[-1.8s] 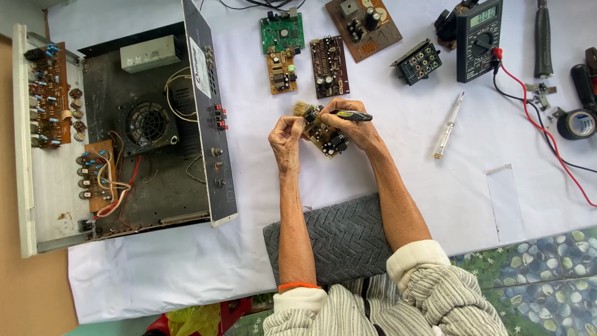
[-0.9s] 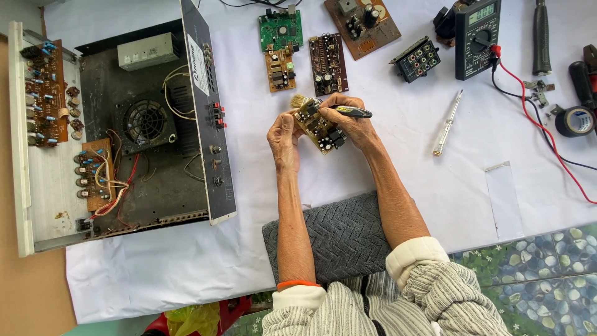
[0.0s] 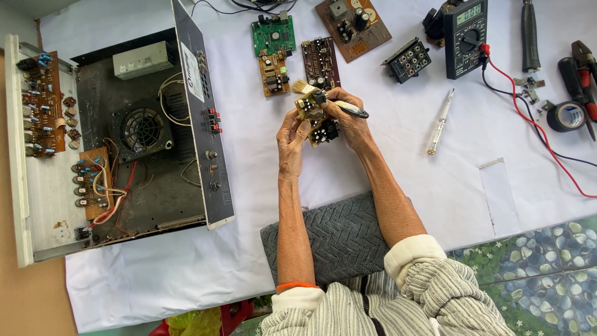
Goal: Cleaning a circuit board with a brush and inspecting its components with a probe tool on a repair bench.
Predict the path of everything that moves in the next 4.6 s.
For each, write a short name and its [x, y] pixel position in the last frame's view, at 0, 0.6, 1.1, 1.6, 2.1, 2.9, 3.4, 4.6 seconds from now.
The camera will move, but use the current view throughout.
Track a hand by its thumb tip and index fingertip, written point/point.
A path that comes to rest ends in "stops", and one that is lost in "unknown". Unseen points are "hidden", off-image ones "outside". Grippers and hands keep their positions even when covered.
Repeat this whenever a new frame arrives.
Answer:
small yellow circuit board with black connectors: [316, 118] [295, 115] [286, 119] [287, 116] [284, 116] [286, 114] [280, 117] [278, 119]
black-handled paintbrush: [331, 101] [336, 93] [340, 105] [335, 104] [343, 99] [341, 97] [340, 97] [329, 99]
left hand: [308, 120]/[305, 105] [282, 116]/[282, 107] [268, 119]/[273, 108] [270, 117]/[270, 107] [272, 118]/[271, 106] [277, 117]/[271, 107] [267, 120]/[266, 109] [263, 121]/[271, 108]
right hand: [318, 101]/[320, 102] [348, 83]/[325, 83] [369, 84]/[329, 101] [345, 86]/[324, 101] [357, 82]/[335, 94] [351, 84]/[333, 90] [348, 85]/[332, 89] [338, 90]/[322, 93]

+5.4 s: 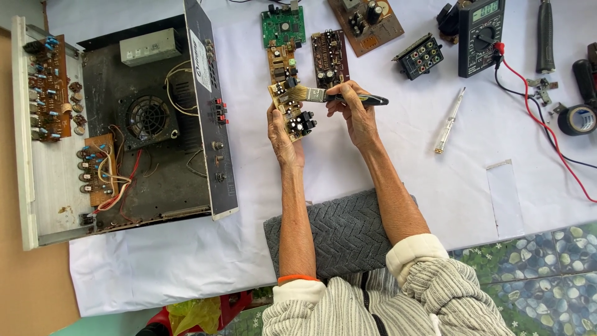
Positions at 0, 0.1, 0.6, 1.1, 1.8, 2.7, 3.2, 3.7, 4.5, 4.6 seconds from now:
small yellow circuit board with black connectors: [291, 110] [292, 111] [290, 110] [285, 112] [283, 112] [281, 111] [276, 113] [277, 111] [272, 113] [267, 113]
black-handled paintbrush: [339, 97] [338, 98] [338, 98] [344, 93] [338, 92] [345, 99] [344, 105] [336, 108] [348, 93] [352, 90]
left hand: [275, 112]/[278, 98] [277, 110]/[280, 97] [275, 112]/[277, 98] [269, 114]/[278, 102] [268, 115]/[275, 103] [267, 114]/[268, 102] [264, 117]/[261, 104] [267, 116]/[263, 102] [260, 117]/[259, 105] [253, 120]/[249, 108]
right hand: [344, 83]/[329, 90] [343, 84]/[329, 91] [336, 87]/[327, 92] [355, 79]/[337, 86] [340, 85]/[331, 85] [349, 83]/[337, 95] [346, 86]/[336, 101] [341, 89]/[332, 104] [356, 80]/[342, 88] [359, 78]/[345, 84]

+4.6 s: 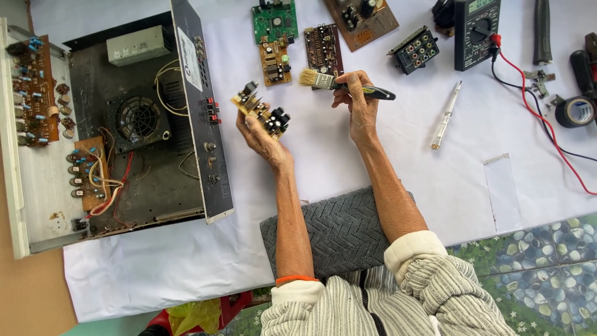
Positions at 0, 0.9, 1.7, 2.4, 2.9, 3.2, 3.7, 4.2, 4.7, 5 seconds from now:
small yellow circuit board with black connectors: [260, 111] [254, 114] [274, 111] [280, 110] [279, 108] [279, 109] [278, 110] [269, 111] [278, 111] [279, 110]
black-handled paintbrush: [346, 86] [320, 99] [319, 99] [316, 99] [316, 98] [316, 98] [317, 99] [333, 91] stops
left hand: [246, 118]/[242, 107] [240, 121]/[233, 111] [261, 113]/[260, 101] [266, 111]/[265, 99] [266, 112]/[266, 101] [264, 111]/[265, 100] [264, 113]/[264, 100] [254, 114]/[259, 102] [262, 111]/[266, 100] [262, 111]/[268, 101]
right hand: [353, 73]/[339, 80] [316, 92]/[310, 91] [315, 94]/[311, 93] [314, 93]/[310, 93] [314, 93]/[309, 93] [315, 92]/[309, 93] [317, 91]/[309, 94] [357, 76]/[327, 83] [341, 80]/[320, 90] [346, 78]/[325, 87]

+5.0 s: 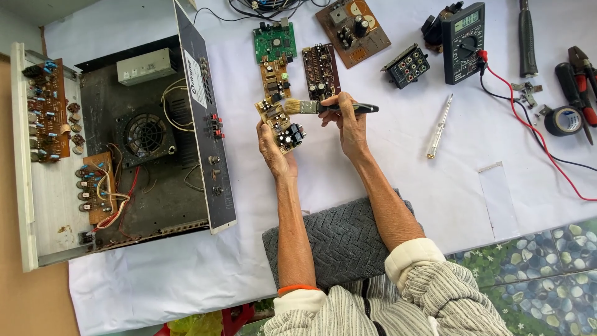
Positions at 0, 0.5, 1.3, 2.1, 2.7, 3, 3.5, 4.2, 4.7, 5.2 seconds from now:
left hand: [263, 125]/[268, 116] [266, 123]/[270, 113] [272, 121]/[277, 110] [270, 124]/[276, 113] [265, 124]/[270, 113] [271, 123]/[272, 112] [273, 123]/[273, 110] stops

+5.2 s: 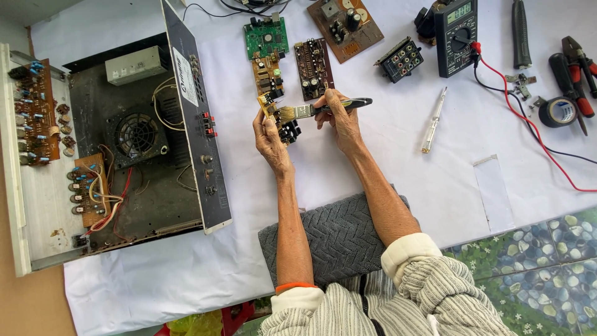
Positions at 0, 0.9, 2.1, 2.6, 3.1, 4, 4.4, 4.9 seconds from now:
black-handled paintbrush: [325, 108] [324, 105] [324, 102] [324, 102] [324, 101] [327, 101] [319, 102] [311, 101]
left hand: [268, 119]/[263, 105] [259, 121]/[262, 109] [265, 116]/[265, 103] [265, 113]/[266, 102] [265, 113]/[266, 101] [264, 112]/[266, 103] [255, 118]/[258, 107] [252, 121]/[260, 110]
right hand: [328, 90]/[317, 103] [332, 89]/[317, 99] [329, 86]/[320, 99] [328, 87]/[320, 98] [328, 86]/[320, 98] [329, 85]/[320, 95] [326, 87]/[313, 95] [322, 91]/[304, 95]

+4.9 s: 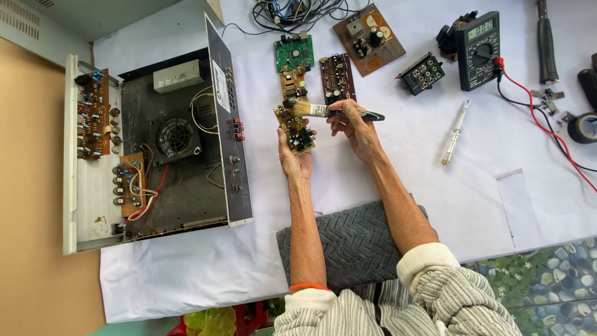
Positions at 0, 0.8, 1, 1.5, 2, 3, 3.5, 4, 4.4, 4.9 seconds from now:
small yellow circuit board with black connectors: [295, 127] [317, 127] [324, 127] stops
black-handled paintbrush: [337, 112] [346, 99] [346, 100] [341, 104] [342, 106] [338, 111] stops
left hand: [280, 129]/[288, 119] [302, 124]/[311, 112] [307, 126]/[314, 113] [311, 126]/[317, 111] [325, 128]/[327, 107] [325, 123]/[328, 120] stops
right hand: [347, 103]/[330, 106] [344, 104]/[339, 96] [338, 107]/[338, 96] [335, 111]/[333, 101] [333, 111]/[333, 101] [330, 114]/[328, 105] stops

